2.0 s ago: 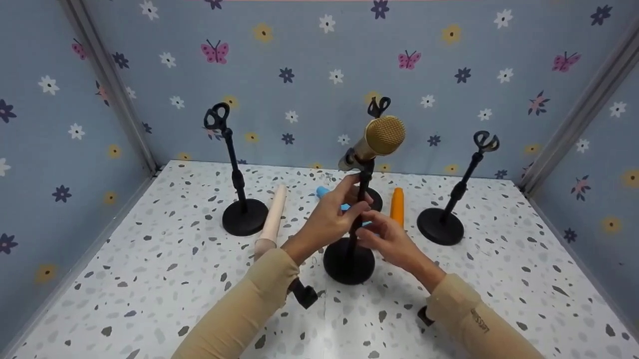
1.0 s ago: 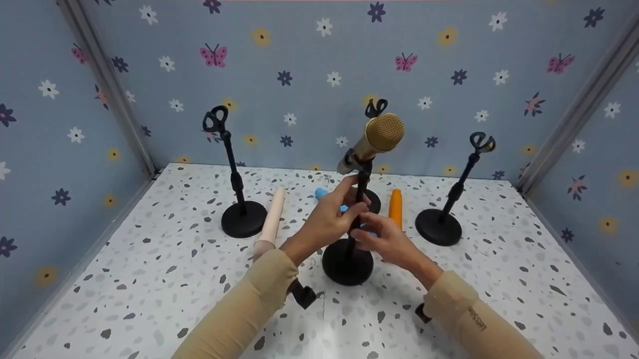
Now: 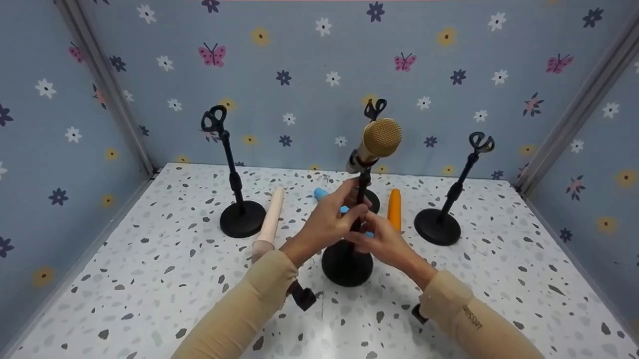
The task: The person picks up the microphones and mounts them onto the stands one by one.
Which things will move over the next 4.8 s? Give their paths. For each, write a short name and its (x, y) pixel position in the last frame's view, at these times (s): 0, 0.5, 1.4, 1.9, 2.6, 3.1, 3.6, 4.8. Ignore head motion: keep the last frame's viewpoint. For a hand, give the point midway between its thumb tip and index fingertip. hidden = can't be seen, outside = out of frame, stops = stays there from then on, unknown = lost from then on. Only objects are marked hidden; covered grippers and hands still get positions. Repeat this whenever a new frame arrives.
left hand: (361, 192) (361, 190) (362, 193) (358, 199) (336, 227) (326, 261) stops
right hand: (338, 221) (339, 222) (338, 224) (338, 225) (350, 241) (359, 266) stops

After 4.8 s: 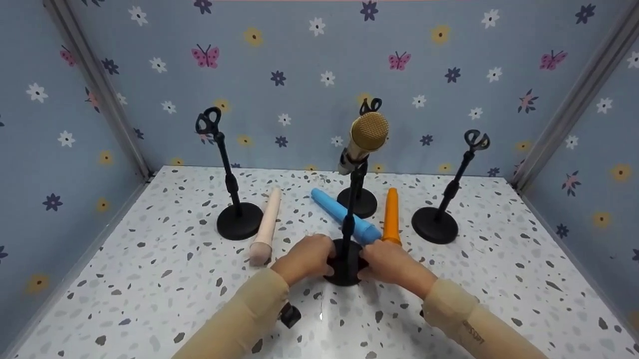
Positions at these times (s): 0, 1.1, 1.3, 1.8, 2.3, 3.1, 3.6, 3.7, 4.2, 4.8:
black stand with gold microphone: (348, 224) (311, 196) (306, 191) (301, 186) stops
left hand: (325, 262) (297, 237) (293, 231) (295, 223) stops
right hand: (356, 267) (319, 237) (315, 232) (311, 224) (312, 225) (313, 227) (313, 203) (318, 201) (346, 205) (342, 220)

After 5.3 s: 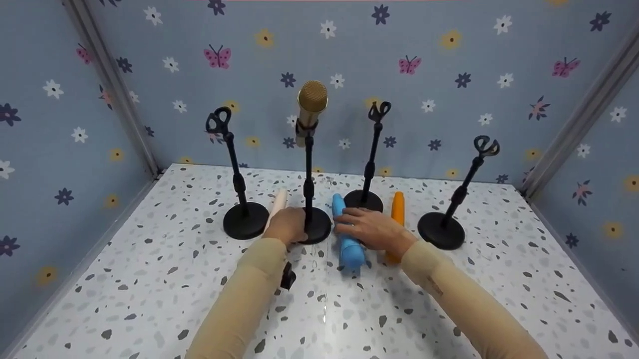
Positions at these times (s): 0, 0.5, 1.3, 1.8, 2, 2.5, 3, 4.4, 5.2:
blue microphone: (346, 232) (342, 227) (352, 207) (368, 206) (376, 208) (394, 217) (410, 217) (436, 232) (445, 252)
left hand: (296, 225) (296, 226) (297, 225) (297, 224) (297, 224) (296, 224) (297, 225) (354, 196) (365, 183)
right hand: (336, 226) (333, 222) (336, 207) (351, 204) (357, 205) (378, 215) (396, 216) (414, 226) (421, 246)

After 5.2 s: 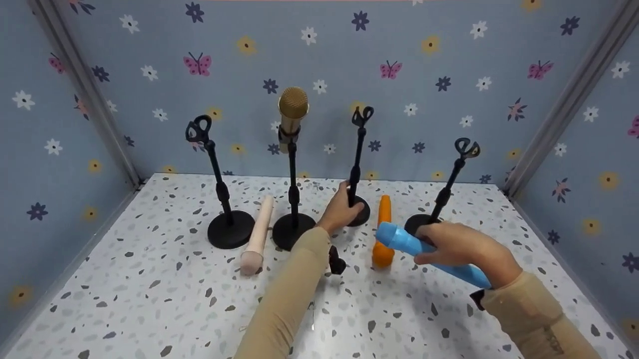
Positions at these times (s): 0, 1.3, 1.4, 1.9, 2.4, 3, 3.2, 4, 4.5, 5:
blue microphone: (431, 254) (416, 250) (415, 250) (417, 243) (407, 222) (405, 193) (409, 178) (417, 159) (437, 124) (436, 118)
black microphone stand: (355, 174) (353, 200) (352, 202) (350, 211) stops
left hand: (350, 187) (346, 216) (345, 219) (343, 227) (341, 229) (339, 207) (341, 200) (347, 176) (353, 171) (358, 168)
right hand: (407, 250) (394, 246) (392, 244) (395, 238) (393, 220) (391, 186) (397, 170) (410, 143) (415, 119) (406, 112)

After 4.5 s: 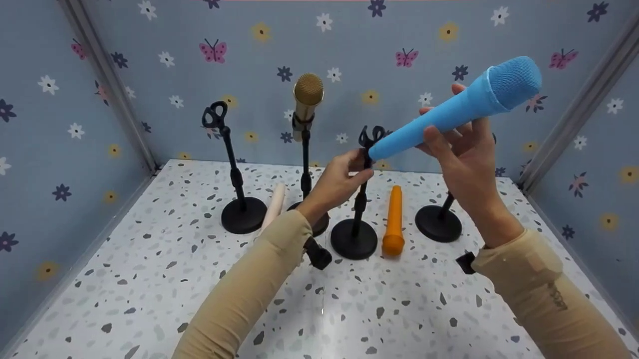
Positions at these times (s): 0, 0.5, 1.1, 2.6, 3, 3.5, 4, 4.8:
blue microphone: (454, 111) (453, 105) (416, 111) (394, 118) (405, 122) (403, 117) (399, 117) (394, 118)
left hand: (366, 159) (371, 156) (371, 160) (369, 143) (372, 151) stops
right hand: (432, 106) (423, 99) (393, 104) (374, 114) (377, 123) (376, 119) (372, 119) (366, 122)

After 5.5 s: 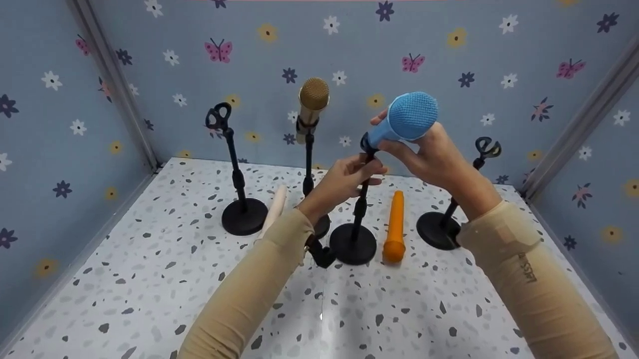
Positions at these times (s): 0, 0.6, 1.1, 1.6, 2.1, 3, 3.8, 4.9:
blue microphone: (397, 125) (395, 123) (396, 124) (392, 129) (393, 132) (387, 133) stops
left hand: (374, 160) (373, 160) (374, 160) (376, 161) (375, 159) (375, 159) (374, 164) (362, 189)
right hand: (372, 128) (371, 128) (371, 128) (369, 134) (376, 130) (368, 133) (381, 142) (357, 226)

